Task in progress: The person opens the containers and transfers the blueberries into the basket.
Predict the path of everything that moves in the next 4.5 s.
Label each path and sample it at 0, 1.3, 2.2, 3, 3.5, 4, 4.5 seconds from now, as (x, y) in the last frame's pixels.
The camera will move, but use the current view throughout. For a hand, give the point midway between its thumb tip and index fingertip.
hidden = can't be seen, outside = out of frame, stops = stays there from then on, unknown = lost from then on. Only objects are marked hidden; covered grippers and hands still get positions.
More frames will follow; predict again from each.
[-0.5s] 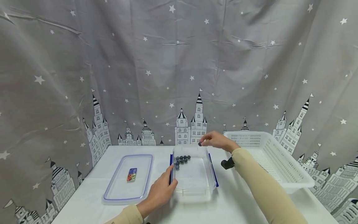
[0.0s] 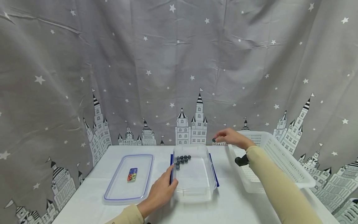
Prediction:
blueberry: (214, 140) (243, 146) (254, 154) (256, 163) stops
right hand: (208, 140) (238, 145) (250, 154) (252, 156) (238, 148) (224, 141) (210, 139)

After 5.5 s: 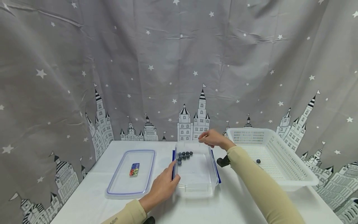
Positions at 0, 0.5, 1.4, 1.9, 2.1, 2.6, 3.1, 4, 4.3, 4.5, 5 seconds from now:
right hand: (192, 140) (182, 145) (177, 153) (176, 156) (176, 157) (175, 161) (175, 162) (174, 165) (176, 164) (177, 163) (177, 160)

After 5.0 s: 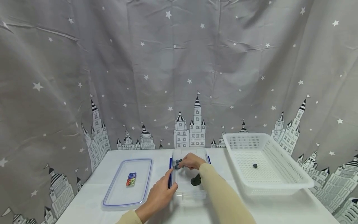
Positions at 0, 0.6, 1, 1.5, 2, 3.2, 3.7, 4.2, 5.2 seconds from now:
blueberry: (177, 167) (182, 156) (186, 150) (194, 144) (209, 139) (241, 148) (247, 159) (251, 166) (251, 169)
right hand: (174, 167) (175, 156) (180, 150) (188, 143) (203, 139) (234, 148) (241, 160) (248, 166) (238, 157)

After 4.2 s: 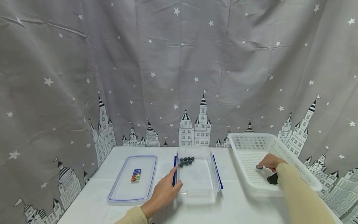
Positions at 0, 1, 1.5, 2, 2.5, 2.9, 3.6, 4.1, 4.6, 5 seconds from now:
right hand: (253, 167) (243, 158) (226, 145) (209, 141) (194, 142) (187, 145) (183, 152) (184, 157) (187, 160) (188, 161)

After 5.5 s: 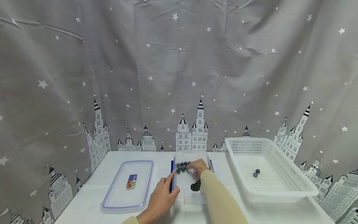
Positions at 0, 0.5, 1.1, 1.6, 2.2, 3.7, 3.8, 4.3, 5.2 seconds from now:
blueberry: (187, 167) (186, 167) (185, 168) (185, 169) (185, 162) (211, 145) (214, 143) (232, 143) (252, 159)
right hand: (184, 167) (183, 168) (182, 168) (182, 168) (181, 161) (205, 144) (208, 143) (226, 143) (247, 160)

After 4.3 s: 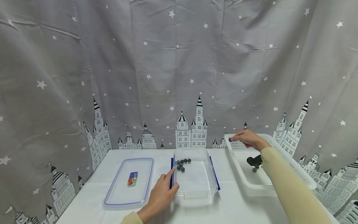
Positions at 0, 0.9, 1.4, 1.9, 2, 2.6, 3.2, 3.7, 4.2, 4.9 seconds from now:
blueberry: (230, 139) (250, 155) (256, 163) (258, 169) stops
right hand: (225, 139) (246, 157) (254, 163) unknown

